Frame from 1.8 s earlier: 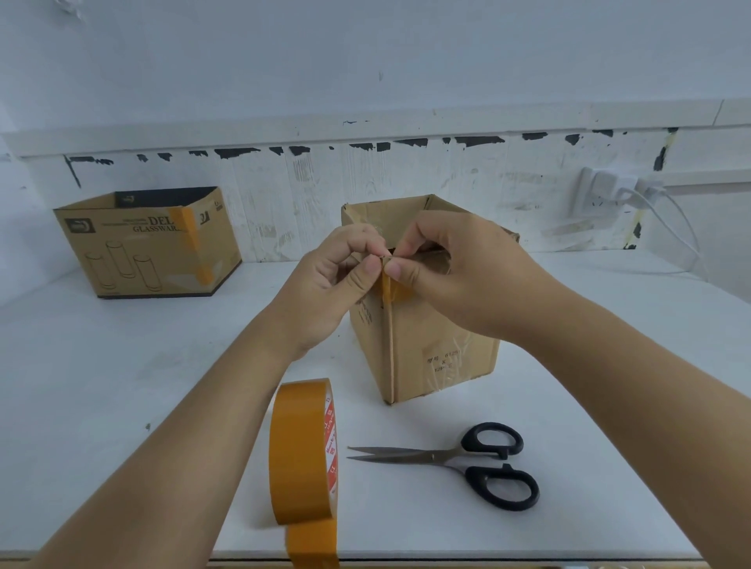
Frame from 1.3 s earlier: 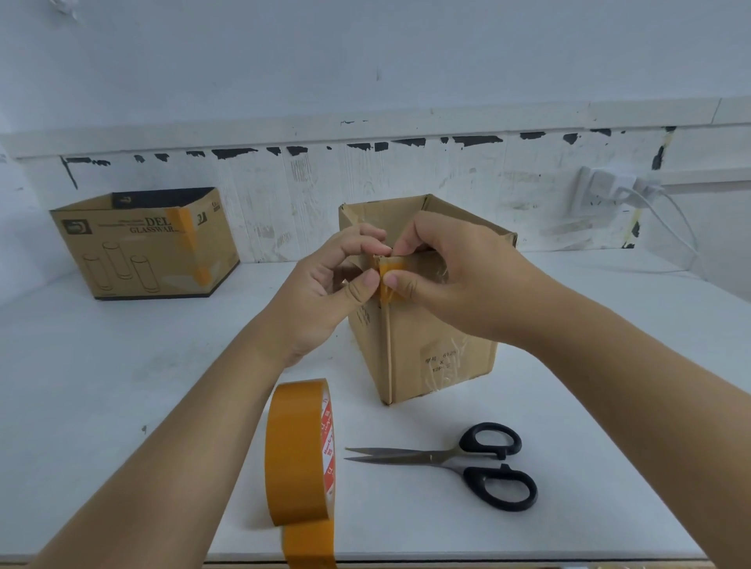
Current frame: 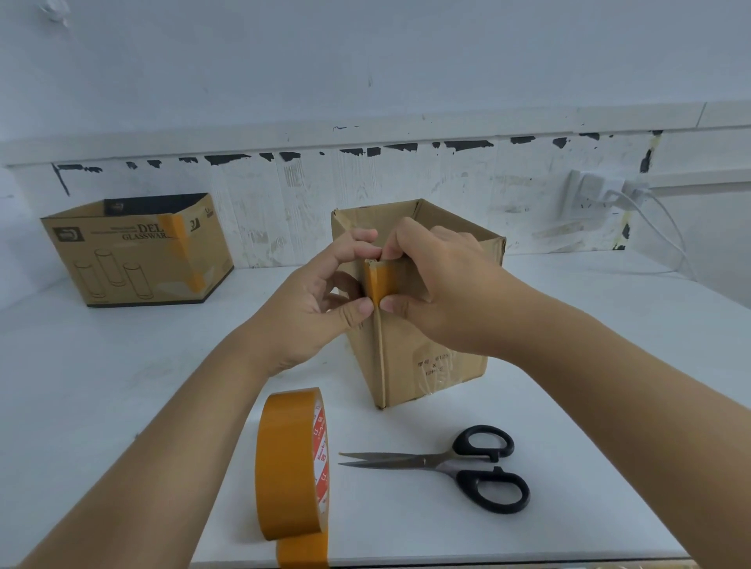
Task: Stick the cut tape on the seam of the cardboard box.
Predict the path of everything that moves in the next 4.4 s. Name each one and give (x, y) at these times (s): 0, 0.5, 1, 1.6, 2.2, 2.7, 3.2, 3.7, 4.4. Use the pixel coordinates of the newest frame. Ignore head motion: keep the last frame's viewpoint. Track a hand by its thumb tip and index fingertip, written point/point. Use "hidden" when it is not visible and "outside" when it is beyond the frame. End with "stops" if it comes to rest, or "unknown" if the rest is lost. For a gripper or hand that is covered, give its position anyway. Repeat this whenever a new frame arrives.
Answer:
left hand: (374, 304)/(386, 253) (371, 293)/(383, 250) (364, 264)/(387, 256) (364, 261)/(380, 255) (372, 295)/(385, 253) (375, 310)/(386, 257) (369, 279)/(385, 254) (394, 259)/(391, 244) (351, 253)/(367, 240)
right hand: (376, 300)/(386, 263) (377, 297)/(386, 269) (381, 265)/(393, 269) (376, 265)/(393, 266) (374, 304)/(386, 264) (375, 306)/(388, 266) (376, 262)/(390, 265) (377, 283)/(382, 258) (437, 279)/(415, 253)

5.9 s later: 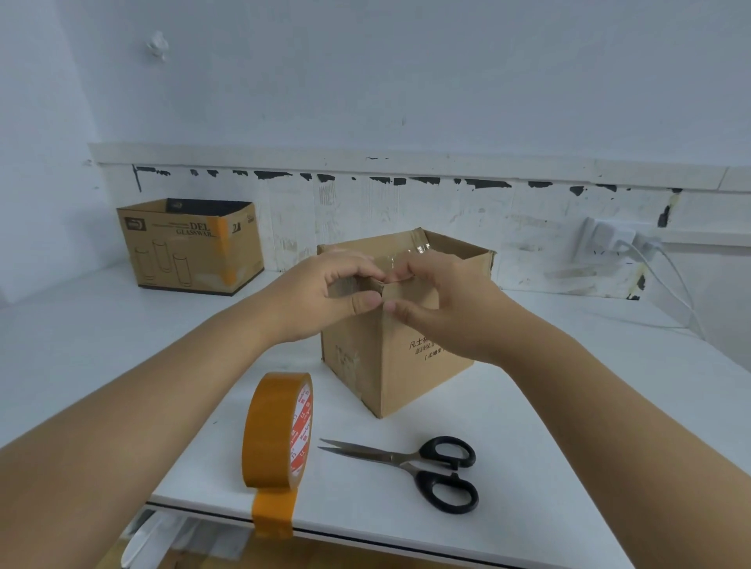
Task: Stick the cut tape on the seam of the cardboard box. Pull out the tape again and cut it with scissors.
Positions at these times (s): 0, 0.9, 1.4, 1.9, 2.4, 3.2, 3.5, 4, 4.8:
roll of orange tape: (278, 431) (278, 431) (278, 431) (278, 431) (278, 431) (278, 424) (265, 437) (272, 435) (289, 410)
left hand: (379, 297)/(390, 279) (384, 318)/(393, 276) (387, 315)/(390, 276) (383, 309)/(376, 237) outside (268, 529)/(277, 562) (250, 566)/outside outside outside
right hand: (384, 300)/(383, 282) (385, 318)/(382, 277) (382, 319)/(384, 278) (420, 309)/(390, 263) (326, 461)/(304, 422) (267, 488)/(290, 482) (264, 493)/(285, 489) (266, 491)/(282, 495) (274, 475)/(274, 468)

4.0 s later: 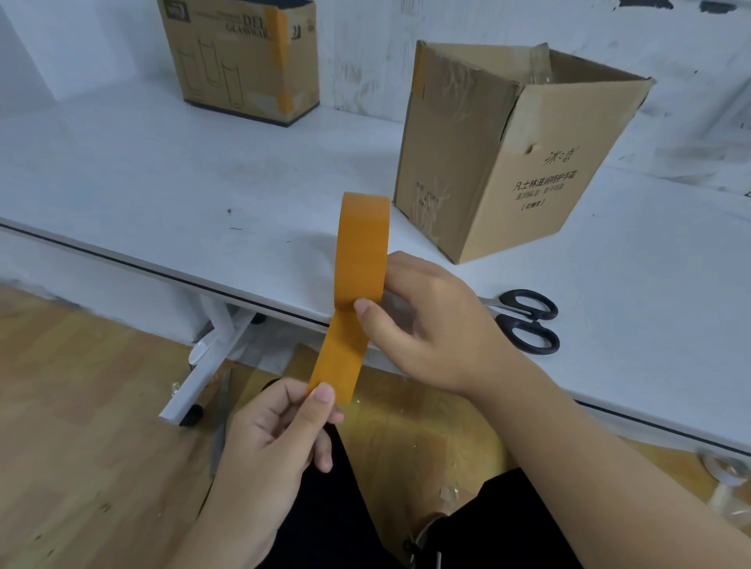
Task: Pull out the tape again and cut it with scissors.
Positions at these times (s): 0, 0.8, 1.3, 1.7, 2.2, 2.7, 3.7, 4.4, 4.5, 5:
roll of orange tape: (363, 250) (372, 235) (371, 234) (369, 235) (367, 238) (359, 243) stops
black-handled scissors: (502, 312) (502, 312) (502, 312) (502, 312) (502, 312) (502, 312) (494, 316) (478, 403) (477, 402) (468, 399)
left hand: (326, 393)/(337, 422) (331, 373)/(335, 403) (352, 328)/(356, 343) (347, 352)/(349, 372) (351, 362)/(348, 387) (351, 362)/(349, 391) (337, 368)/(343, 386) (348, 370)/(346, 389) (347, 369)/(346, 388) (344, 364)/(346, 385)
right hand: (358, 299)/(367, 308) (361, 288)/(355, 287) (362, 292)/(354, 280) (372, 298)/(362, 284) (383, 292)/(367, 274) (508, 302)/(490, 273) (511, 313)/(519, 306) (492, 398)/(500, 380) (491, 400)/(500, 383) (485, 402)/(496, 397)

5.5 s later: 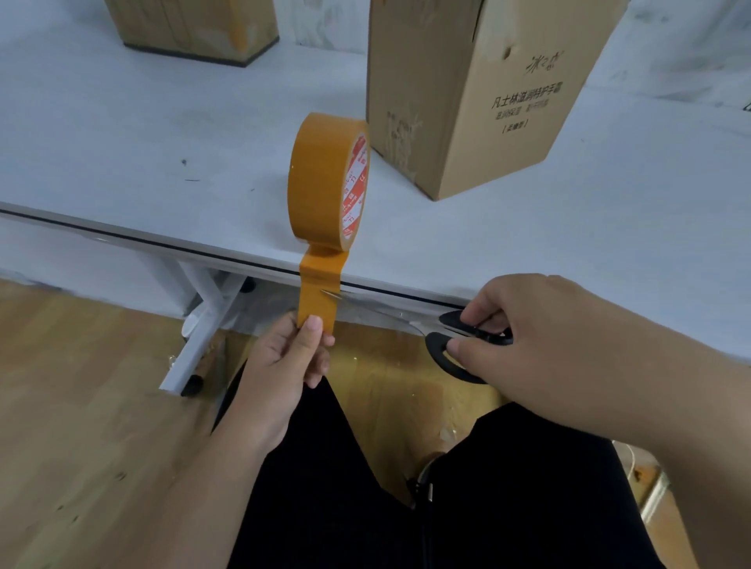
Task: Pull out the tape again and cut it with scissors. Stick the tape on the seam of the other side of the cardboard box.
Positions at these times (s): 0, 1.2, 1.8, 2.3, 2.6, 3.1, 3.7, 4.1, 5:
black-handled scissors: (422, 325) (394, 312) (369, 308) (403, 309) (487, 215) (484, 243) stops
short cut piece of orange tape: hidden hidden (293, 334) (334, 298) (368, 268) (454, 192) (478, 120) (505, 26) (479, 12)
left hand: (319, 316)/(327, 333) (325, 316)/(329, 333) (301, 342)/(305, 359) unknown
right hand: (439, 332)/(460, 328) (411, 318)/(432, 319) (384, 309)/(403, 303) (438, 324)/(443, 305) (526, 228)/(517, 204) (510, 259)/(509, 241) (496, 113)/(480, 125) (534, 19)/(520, 53) (503, 24)/(501, 43)

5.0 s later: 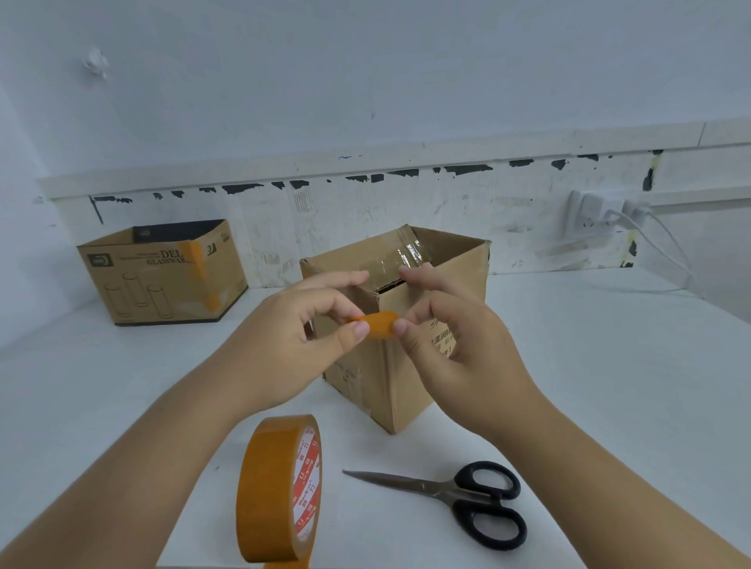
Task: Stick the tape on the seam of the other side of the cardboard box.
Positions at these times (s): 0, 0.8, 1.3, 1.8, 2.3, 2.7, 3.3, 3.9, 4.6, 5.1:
short cut piece of orange tape: (378, 325) (377, 321) (373, 319) (376, 315) (382, 317) stops
left hand: (368, 323)/(371, 332) (364, 311)/(371, 319) (373, 313)/(372, 315) (379, 308)/(369, 277) (370, 295)/(390, 277) (378, 328)/(387, 288) (387, 324)/(386, 292) (383, 307)/(387, 292) (379, 293)/(387, 295) (380, 309)/(387, 290)
right hand: (398, 325)/(401, 337) (399, 314)/(406, 331) (397, 312)/(409, 329) (395, 314)/(411, 324) (389, 292)/(396, 286) (394, 316)/(398, 284) (385, 326)/(395, 282) (386, 312)/(393, 285) (387, 293)/(389, 292) (386, 305)/(388, 286)

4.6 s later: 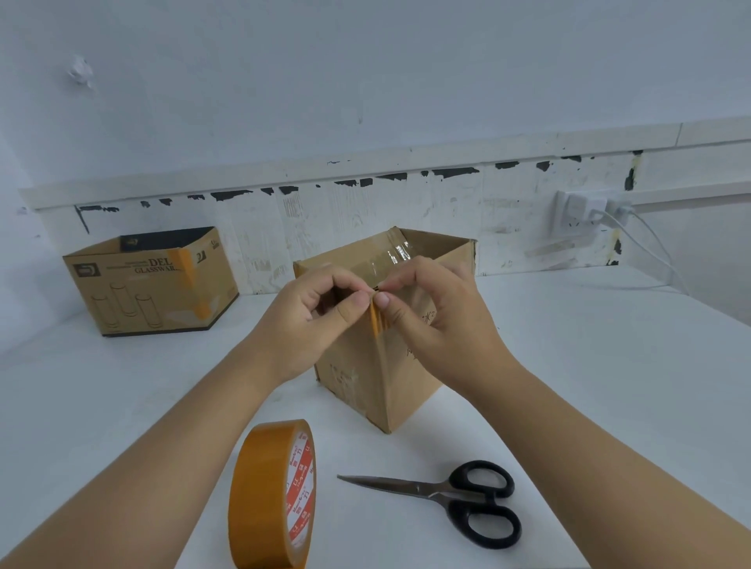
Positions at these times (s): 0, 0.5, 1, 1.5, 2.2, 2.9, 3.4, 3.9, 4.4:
open cardboard box with Chinese print: (386, 328) (386, 328) (386, 328) (388, 325) (367, 341) (352, 339) (355, 343) stops
left hand: (369, 295)/(377, 296) (370, 310)/(377, 292) (370, 328)/(376, 292) (389, 307)/(379, 293) (274, 295)/(293, 287) (326, 338)/(341, 323) (325, 328)/(348, 317) (339, 323)/(350, 313) (347, 318)/(355, 306)
right hand: (376, 294)/(379, 293) (376, 306)/(378, 288) (381, 327)/(382, 283) (389, 327)/(382, 288) (458, 309)/(402, 279) (340, 338)/(344, 310) (356, 331)/(354, 311) (354, 324)/(353, 303) (361, 317)/(363, 303)

